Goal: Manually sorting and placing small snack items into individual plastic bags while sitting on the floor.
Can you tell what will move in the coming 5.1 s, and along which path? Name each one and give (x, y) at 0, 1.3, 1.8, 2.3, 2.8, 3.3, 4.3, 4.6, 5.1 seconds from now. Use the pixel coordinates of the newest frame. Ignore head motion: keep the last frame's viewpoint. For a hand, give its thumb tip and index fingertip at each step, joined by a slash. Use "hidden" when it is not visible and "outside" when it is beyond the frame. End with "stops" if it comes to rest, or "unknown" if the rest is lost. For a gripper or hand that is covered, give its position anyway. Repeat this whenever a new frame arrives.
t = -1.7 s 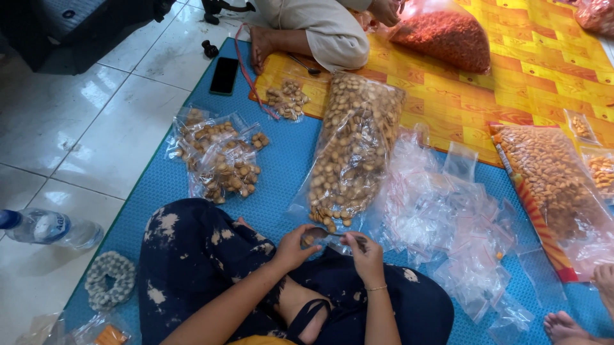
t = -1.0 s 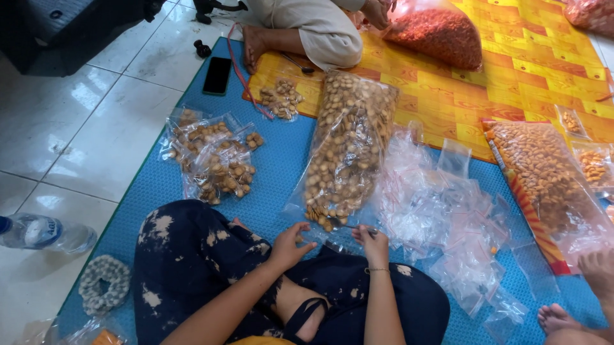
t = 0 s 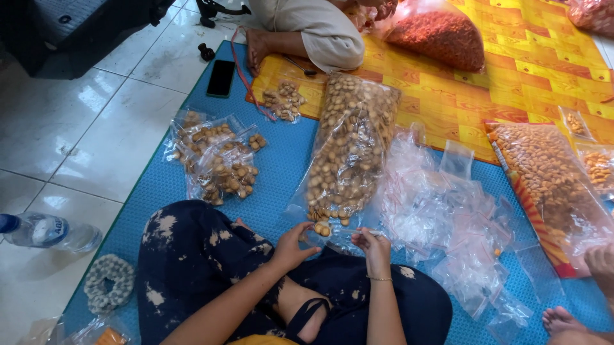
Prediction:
metal spoon: (345, 230) (357, 220) (345, 225) (351, 227) (336, 232) (351, 226) (346, 225) (347, 225) (352, 225)
right hand: (364, 228)/(359, 229) (360, 219)/(356, 216) (362, 227)/(356, 225) (371, 227)/(362, 227) (353, 228)/(346, 230) (370, 226)/(362, 227) (361, 225)/(355, 224) stops

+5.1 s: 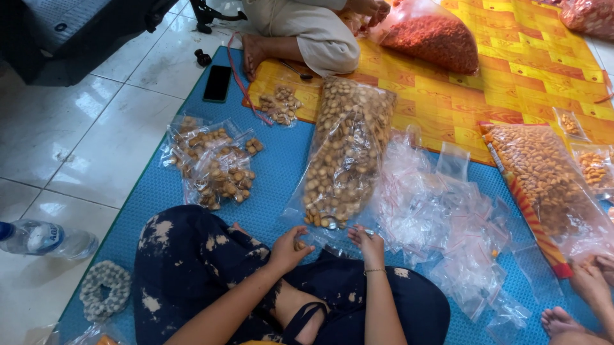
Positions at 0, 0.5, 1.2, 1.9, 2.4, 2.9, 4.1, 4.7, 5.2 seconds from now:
metal spoon: (349, 228) (338, 229) (342, 230) (331, 234) (342, 234) (335, 227) stops
left hand: (314, 246)/(305, 228) (314, 247)/(305, 228) (313, 247)/(303, 227) (311, 250)/(304, 228) (314, 243)/(302, 234) (311, 235)/(297, 239) (311, 241)/(311, 240) stops
right hand: (359, 227)/(353, 225) (352, 228)/(345, 228) (358, 227)/(349, 228) (345, 235)/(339, 233) (346, 239)/(342, 234) (331, 249)/(335, 236) (325, 244)/(323, 241) (317, 247)/(316, 246) (322, 245)/(320, 243)

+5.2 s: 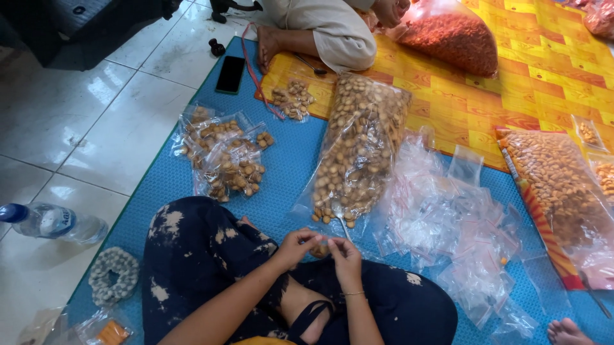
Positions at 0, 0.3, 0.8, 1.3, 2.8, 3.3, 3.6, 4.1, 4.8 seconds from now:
small clear zip bag of snacks: (320, 247) (321, 246) (298, 211) (216, 154) hidden hidden hidden hidden hidden
small clear zip bag: hidden hidden hidden hidden (419, 246) (322, 245) (322, 248) (320, 249) (314, 251)
left hand: (319, 240)/(323, 239) (317, 235)/(323, 236) (285, 210)/(292, 209) (213, 159)/(215, 157) (233, 170)/(225, 163) (316, 247)/(322, 246) (316, 246)/(320, 244) (316, 247)/(314, 248) (315, 250)/(310, 241)
right hand: (331, 243)/(329, 241) (334, 241)/(329, 242) (342, 238)/(336, 234) (342, 237)/(336, 234) (412, 237)/(421, 233) (321, 250)/(322, 249) (319, 254)/(322, 253) (324, 253)/(325, 248) (324, 257)/(317, 247)

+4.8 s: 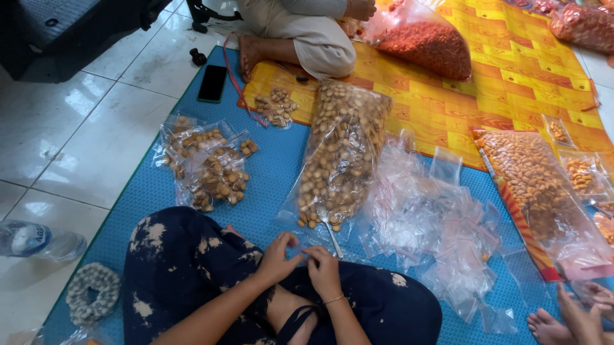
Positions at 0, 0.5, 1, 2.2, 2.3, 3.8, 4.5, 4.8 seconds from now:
metal spoon: (330, 233) (330, 233) (331, 233) hidden hidden (337, 237) (342, 236) (340, 242)
small clear zip bag: (300, 255) (307, 256) (303, 252) (302, 250) (302, 251) (300, 247) stops
left hand: (301, 254)/(296, 246) (310, 273)/(314, 242) (308, 263)/(306, 238) (309, 258)/(306, 239) (309, 258)/(306, 239) (306, 255)/(302, 235) (306, 252)/(301, 231) (307, 251)/(303, 228)
right hand: (310, 260)/(302, 251) (306, 257)/(308, 249) (331, 244)/(331, 237) (343, 204)/(355, 191) (336, 207)/(347, 189) (347, 249)/(344, 248) (348, 240)/(350, 242) (347, 243)/(351, 246)

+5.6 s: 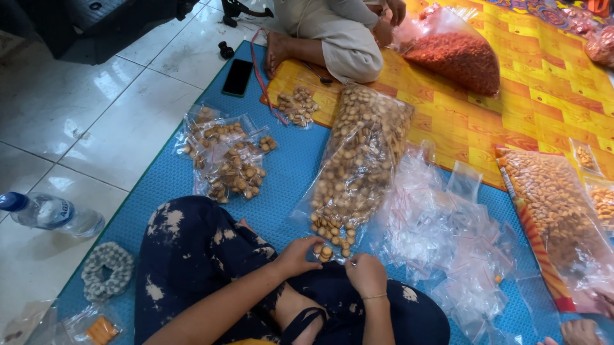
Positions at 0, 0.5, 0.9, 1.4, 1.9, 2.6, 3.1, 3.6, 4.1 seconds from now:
metal spoon: (340, 258) (328, 246) (368, 253) (357, 254) (349, 249) (349, 248) (342, 249) (330, 242) (346, 240)
left hand: (318, 269)/(323, 242) (319, 257)/(319, 235) (321, 253)/(320, 230) (323, 254)/(321, 230) (322, 254)/(320, 229) (321, 255)/(319, 230) (321, 257)/(320, 230) (320, 253)/(318, 230) (320, 238)/(317, 222)
right hand: (348, 262)/(353, 265) (337, 255)/(338, 253) (380, 266)/(379, 265) (368, 260)/(366, 259) (363, 257)/(359, 255) (363, 257)/(360, 254) (355, 256)/(353, 253) (343, 251)/(343, 244) (355, 254)/(351, 247)

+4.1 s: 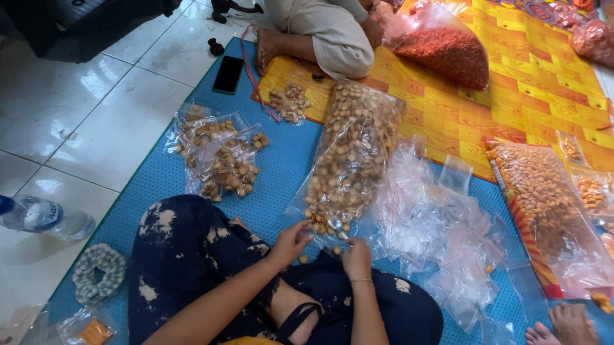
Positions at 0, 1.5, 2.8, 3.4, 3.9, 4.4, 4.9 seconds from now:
left hand: (314, 236)/(312, 220) (312, 237)/(307, 215) (311, 234)/(316, 230) (311, 232)/(317, 234) stops
right hand: (350, 251)/(345, 244) (315, 240)/(315, 231) (330, 237)/(331, 235) (326, 237)/(327, 237) (323, 239)/(323, 238) stops

